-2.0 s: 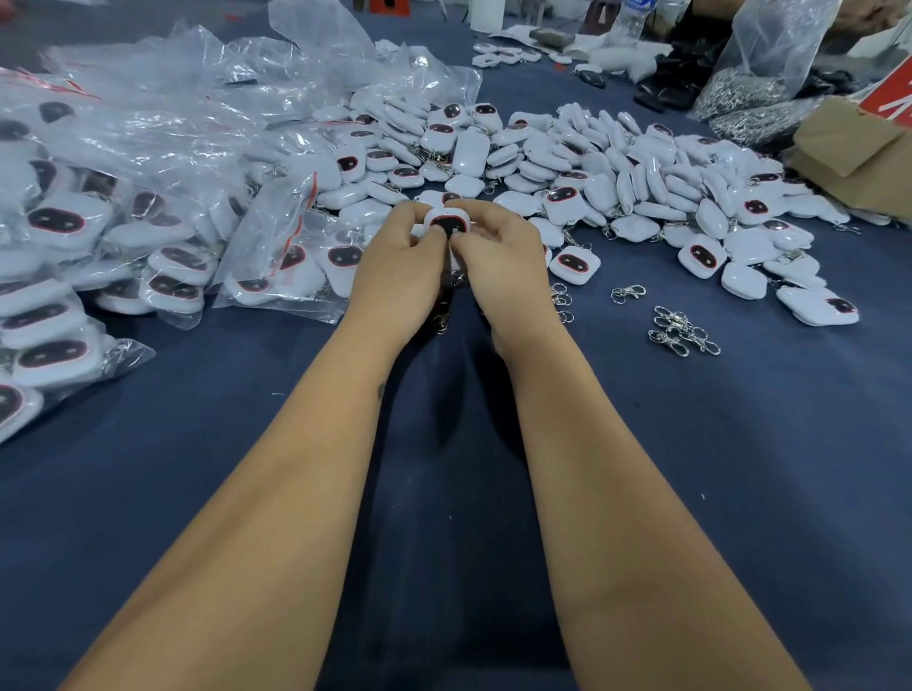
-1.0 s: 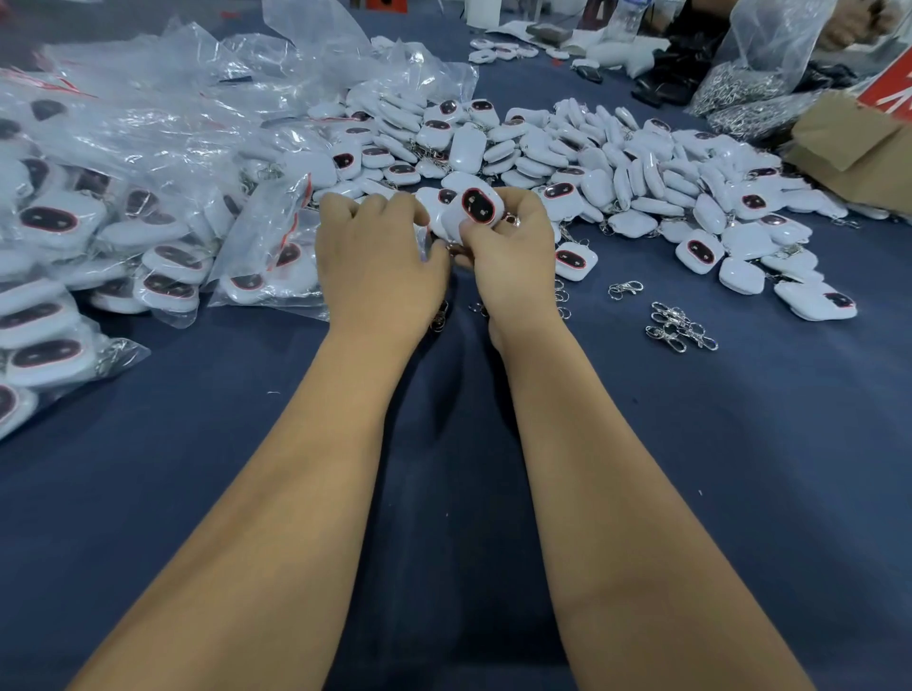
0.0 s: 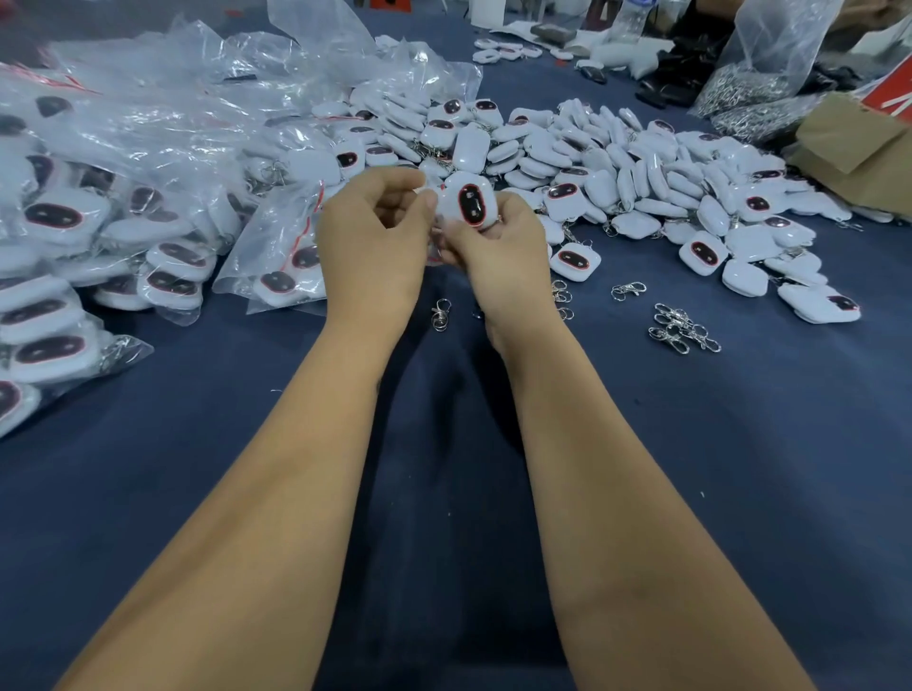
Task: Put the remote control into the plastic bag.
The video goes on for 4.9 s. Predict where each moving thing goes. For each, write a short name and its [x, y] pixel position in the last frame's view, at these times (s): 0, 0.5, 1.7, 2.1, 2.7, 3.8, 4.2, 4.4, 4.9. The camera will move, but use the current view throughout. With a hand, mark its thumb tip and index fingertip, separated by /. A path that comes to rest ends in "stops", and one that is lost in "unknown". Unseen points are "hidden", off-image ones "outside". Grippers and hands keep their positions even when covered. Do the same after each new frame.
white remote with dark red-rimmed button panel: hidden [527, 252] [468, 230] [444, 207] [446, 222] [447, 226] stops
left hand: [423, 194]/[426, 177] [409, 192]/[426, 174] [444, 256]/[471, 212] [446, 199]/[456, 188] [432, 225]/[453, 189] [432, 223]/[455, 195] [440, 234]/[455, 198] [438, 232]/[461, 199] [435, 234]/[464, 205]
right hand: [447, 224]/[456, 209] [418, 251]/[397, 256] [488, 198]/[480, 208] [478, 217]/[459, 211] [435, 245]/[432, 216] [459, 224]/[440, 210] stops

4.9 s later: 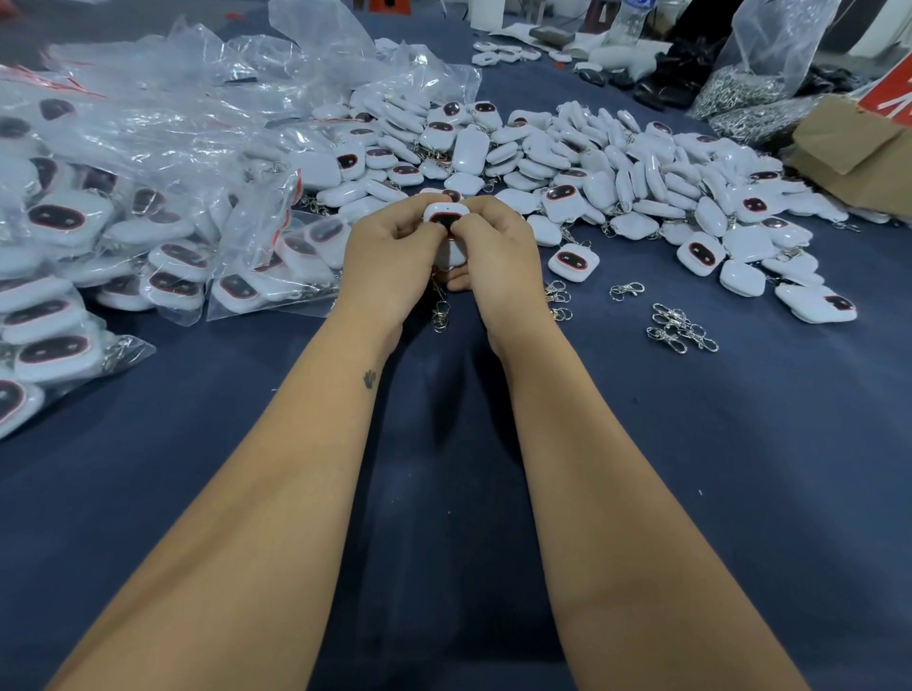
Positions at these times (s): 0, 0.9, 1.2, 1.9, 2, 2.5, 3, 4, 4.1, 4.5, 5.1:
white remote with dark red-rimmed button panel: [447, 231] [445, 200] [494, 199] [412, 222] hidden hidden hidden hidden hidden hidden hidden
white remote with dark red-rimmed button panel: [573, 262] [573, 262] [573, 262] [573, 262] [573, 262] [573, 262] [537, 245] [467, 212] [458, 216] [450, 217] [444, 238]
clear zip bag filled with white remotes: [319, 256] [319, 256] [300, 264] [288, 262] [291, 259] [310, 256] [302, 264] [317, 258] stops
left hand: [434, 236]/[463, 207] [400, 211]/[434, 183] [414, 237]/[390, 195] [376, 189]/[387, 179] [391, 177]/[403, 170] [425, 198]/[441, 171] [397, 239]/[407, 212] [455, 254]/[468, 197] [445, 241]/[462, 192] [441, 237]/[453, 171] [442, 259]/[455, 208]
right hand: [457, 226]/[437, 217] [450, 194]/[449, 195] [489, 203]/[501, 205] [409, 229]/[404, 229] [401, 237]/[386, 250] [424, 247]/[419, 262] [531, 262]/[552, 223] [492, 186]/[478, 198] [496, 188]/[474, 199] [473, 206]/[461, 213] [447, 236]/[438, 239]

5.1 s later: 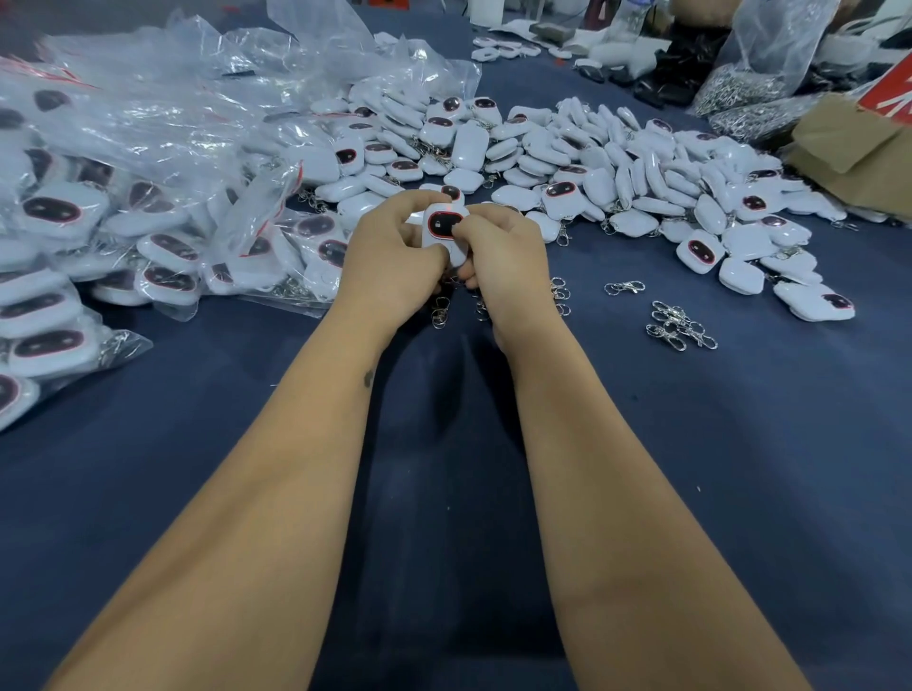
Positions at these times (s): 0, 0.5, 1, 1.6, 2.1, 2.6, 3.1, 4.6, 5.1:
white remote with dark red-rimmed button panel: [445, 234] [444, 235] [447, 233] [446, 234] [455, 218] [485, 193] [423, 205] hidden hidden
white remote with dark red-rimmed button panel: hidden hidden hidden hidden hidden hidden hidden [482, 215] [464, 200]
clear zip bag filled with white remotes: [315, 254] [315, 254] [315, 254] [315, 254] [315, 254] [288, 258] [284, 252] [311, 254] [311, 254]
left hand: [442, 254]/[455, 204] [442, 249]/[458, 205] [437, 222]/[458, 199] [434, 226]/[457, 208] [439, 216]/[459, 178] [406, 240]/[398, 200] [376, 198]/[392, 157] [409, 226]/[430, 208] [441, 196]/[450, 185]
right hand: [448, 232]/[438, 234] [448, 227]/[444, 245] [454, 224]/[447, 234] [455, 227]/[444, 231] [463, 220]/[457, 214] [490, 197]/[492, 202] [412, 230]/[425, 220] [485, 232]/[482, 209] [459, 213]/[463, 203]

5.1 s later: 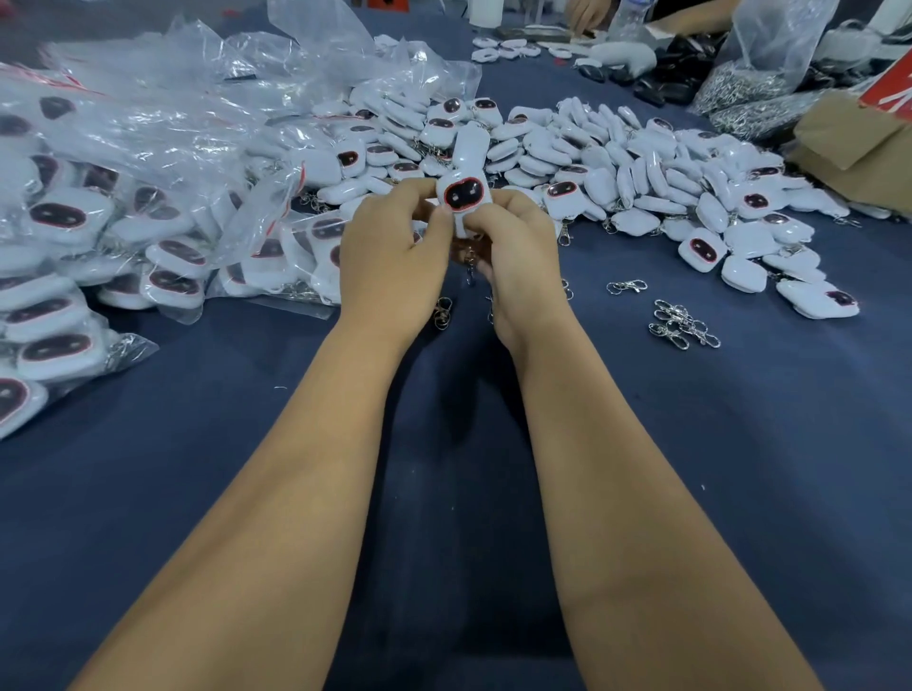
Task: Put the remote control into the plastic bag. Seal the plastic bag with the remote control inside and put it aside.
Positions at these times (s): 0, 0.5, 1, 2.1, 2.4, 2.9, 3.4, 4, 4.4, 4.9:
white remote with dark red-rimmed button panel: [465, 201] [451, 211] [452, 219] [451, 226] [451, 225] [454, 219] [483, 197] [415, 213] hidden hidden
clear zip bag filled with white remotes: [314, 256] [314, 256] [314, 256] [314, 256] [314, 256] [314, 256] [290, 259] [286, 260] [423, 232] [457, 246]
left hand: [441, 197]/[450, 186] [433, 203]/[441, 196] [431, 208]/[442, 204] [433, 211]/[435, 216] [434, 213]/[431, 225] [444, 207]/[438, 209] [416, 236]/[395, 210] [373, 186]/[386, 172] [468, 194]/[465, 163] [497, 267]/[490, 182]
right hand: [460, 214]/[464, 204] [450, 228]/[446, 224] [448, 233]/[439, 209] [456, 223]/[439, 215] [459, 229]/[436, 205] [457, 235]/[437, 209] [479, 194]/[483, 195] [424, 224]/[422, 243] [449, 231]/[441, 218] [500, 231]/[501, 205]

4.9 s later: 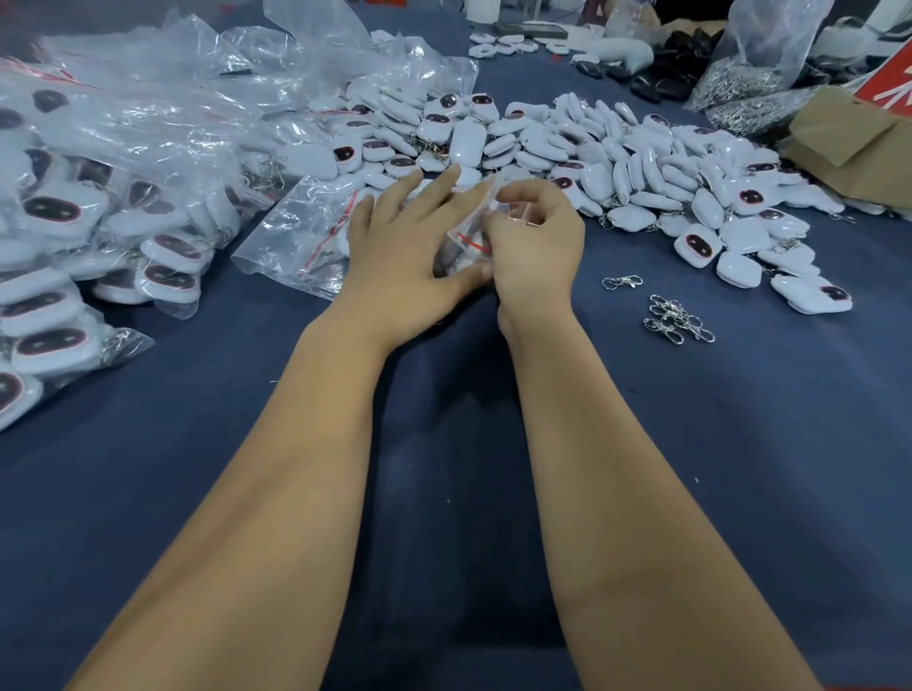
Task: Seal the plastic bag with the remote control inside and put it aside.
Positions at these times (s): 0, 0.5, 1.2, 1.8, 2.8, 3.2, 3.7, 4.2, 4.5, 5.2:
clear zip bag filled with white remotes: [453, 239] [422, 205] [436, 211] [429, 212] [433, 219] [431, 220] [442, 221] [444, 225] [445, 224] [436, 229]
left hand: [493, 261]/[486, 176] [386, 144]/[408, 211] [435, 174]/[433, 182] [420, 161]/[427, 178] [402, 162]/[419, 189] [402, 163]/[418, 192] [420, 196]/[428, 205] [424, 208]/[441, 202] [426, 188]/[430, 191] [431, 189]/[438, 193]
right hand: [496, 226]/[497, 199] [475, 196]/[474, 182] [497, 192]/[497, 191] [483, 188]/[483, 191] [475, 204]/[482, 200] [467, 210]/[473, 198] [473, 203]/[470, 190] [464, 201]/[457, 193] [465, 200]/[460, 193] [449, 198]/[443, 198]

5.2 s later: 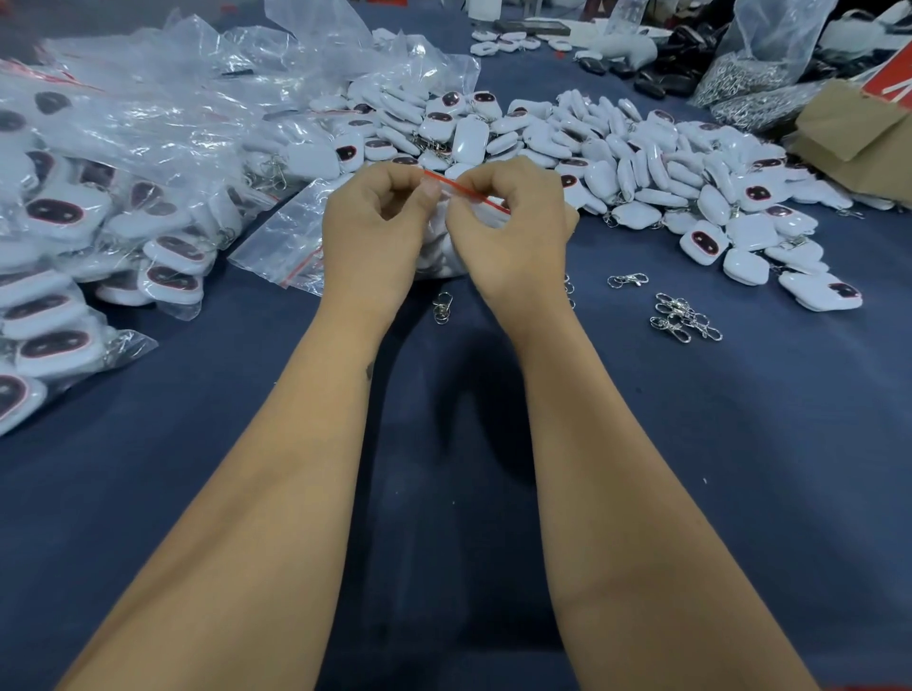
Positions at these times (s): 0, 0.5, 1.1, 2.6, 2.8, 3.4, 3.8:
clear zip bag filled with white remotes: [439, 228] [454, 235] [427, 208] [416, 209] [301, 188] [49, 200] [49, 200]
empty clear zip bag with red strip: [286, 241] [286, 241] [286, 241] [286, 241] [291, 251] [300, 273] [423, 258]
left hand: [434, 188]/[441, 192] [445, 191]/[455, 191] [385, 156]/[391, 164] [400, 162]/[386, 164] [268, 128]/[261, 140] [157, 130]/[184, 46] [395, 245]/[406, 204]
right hand: [452, 197]/[446, 197] [454, 200]/[447, 204] [470, 194]/[469, 176] [418, 166]/[427, 198] [293, 131]/[306, 169] [311, 244]/[307, 225] [459, 270]/[468, 254]

